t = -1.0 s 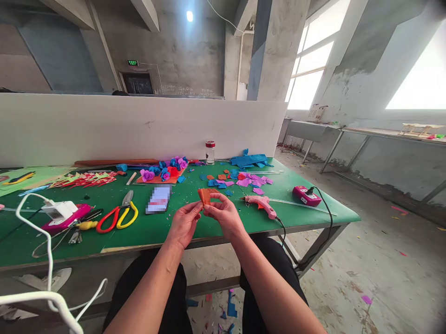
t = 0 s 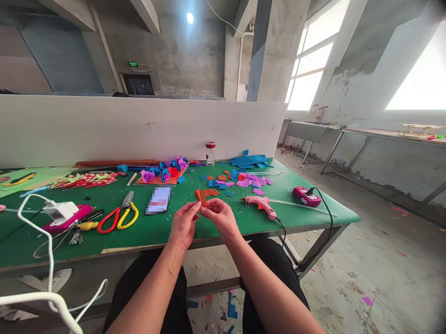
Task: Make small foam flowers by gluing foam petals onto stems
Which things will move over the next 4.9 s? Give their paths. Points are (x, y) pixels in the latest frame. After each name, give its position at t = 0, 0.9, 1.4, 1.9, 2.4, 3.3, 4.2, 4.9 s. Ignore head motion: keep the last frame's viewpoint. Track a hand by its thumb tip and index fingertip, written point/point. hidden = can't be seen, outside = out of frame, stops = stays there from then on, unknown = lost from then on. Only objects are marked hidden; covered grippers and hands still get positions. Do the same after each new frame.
left hand: (200, 203)/(200, 203) (201, 204)/(199, 204) (198, 201)/(201, 202) (201, 205)/(202, 206) (201, 205)/(200, 206) (203, 208)/(201, 195) (205, 208)/(207, 206) (205, 208)/(205, 211)

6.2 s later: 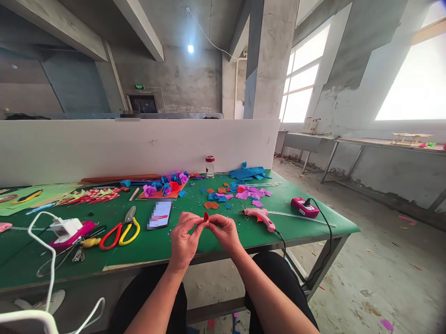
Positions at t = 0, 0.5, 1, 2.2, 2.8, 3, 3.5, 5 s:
left hand: (206, 223)/(207, 223) (207, 223)/(208, 222) (211, 225)/(214, 226) (210, 226)/(216, 225) (210, 226)/(214, 226) (210, 226)/(214, 227) (213, 225)/(213, 224) (214, 228)/(213, 229)
right hand: (204, 224)/(204, 225) (206, 224)/(205, 223) (206, 229)/(207, 225) (209, 226)/(210, 227) (210, 227)/(211, 227) (210, 226)/(211, 227) (211, 223)/(212, 217) (211, 223)/(209, 225)

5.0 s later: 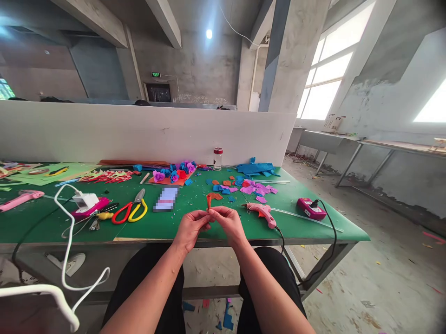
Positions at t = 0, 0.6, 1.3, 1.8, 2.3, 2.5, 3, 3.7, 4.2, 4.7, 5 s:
orange flower bud on a stem: (209, 201) (210, 211) (211, 205) (204, 206) (211, 213) (211, 214) (211, 213) (211, 210) (212, 210) (212, 209) (198, 199)
left hand: (214, 215)/(213, 217) (212, 216)/(213, 218) (207, 213)/(208, 208) (206, 212)/(207, 211) (212, 216)/(213, 215) (212, 217)/(214, 215) (213, 217)/(214, 216) (213, 217)/(213, 219) (213, 217)/(214, 219) (215, 218)/(214, 219) (206, 211)/(204, 211)

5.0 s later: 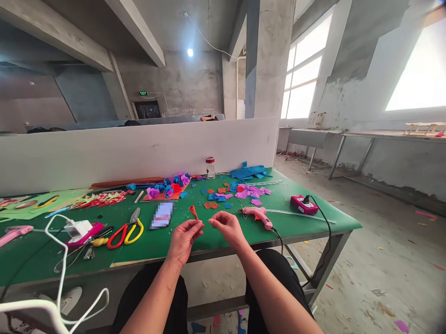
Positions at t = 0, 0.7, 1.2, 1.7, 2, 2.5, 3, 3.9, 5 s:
orange flower bud on a stem: (194, 212) (208, 261) (210, 257) (197, 229) (200, 196) (201, 183) (203, 182) (206, 186) (204, 188)
left hand: (202, 224)/(201, 223) (217, 278)/(216, 279) (216, 277)/(218, 277) (203, 245)/(204, 246) (203, 206)/(203, 210) (204, 188)/(204, 192) (206, 189)/(206, 192) (208, 192)/(208, 193) (204, 191)/(206, 192)
right hand: (209, 219)/(211, 224) (216, 284)/(216, 292) (217, 284)/(215, 294) (221, 274)/(222, 281) (215, 207)/(213, 215) (202, 190)/(204, 189) (205, 189)/(206, 188) (204, 189)/(207, 191) (202, 190)/(202, 186)

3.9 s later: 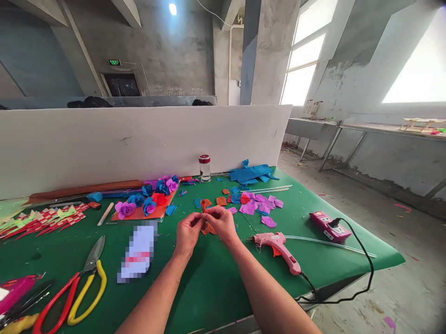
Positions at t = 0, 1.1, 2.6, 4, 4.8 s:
orange flower bud on a stem: (204, 207) (202, 212) (197, 212) (182, 204) (197, 212)
left hand: (207, 217)/(207, 217) (202, 218)/(204, 217) (200, 216)/(200, 218) (190, 210)/(188, 212) (199, 216)/(198, 218)
right hand: (202, 214)/(205, 214) (199, 219)/(199, 211) (207, 211)/(205, 204) (199, 226)/(201, 228) (201, 223)/(203, 224)

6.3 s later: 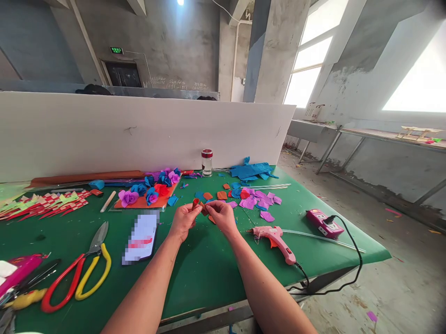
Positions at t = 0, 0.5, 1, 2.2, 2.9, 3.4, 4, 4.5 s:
orange flower bud on a stem: (196, 202) (196, 202) (196, 202) (194, 202) (209, 213) (223, 229) stops
orange foam petal: (205, 210) (205, 211) (204, 213) (208, 215) (216, 222) stops
left hand: (203, 206)/(202, 211) (205, 207)/(203, 210) (204, 209)/(200, 211) (206, 208)/(202, 211) (217, 224)/(211, 224) (223, 238)/(213, 239) (223, 239)/(218, 239) (223, 241)/(213, 240)
right hand: (207, 207)/(204, 209) (206, 205)/(203, 210) (204, 208)/(200, 213) (209, 210)/(210, 211) (223, 228)/(224, 232) (289, 235)/(291, 243) (282, 236)/(283, 244) (277, 238)/(266, 235)

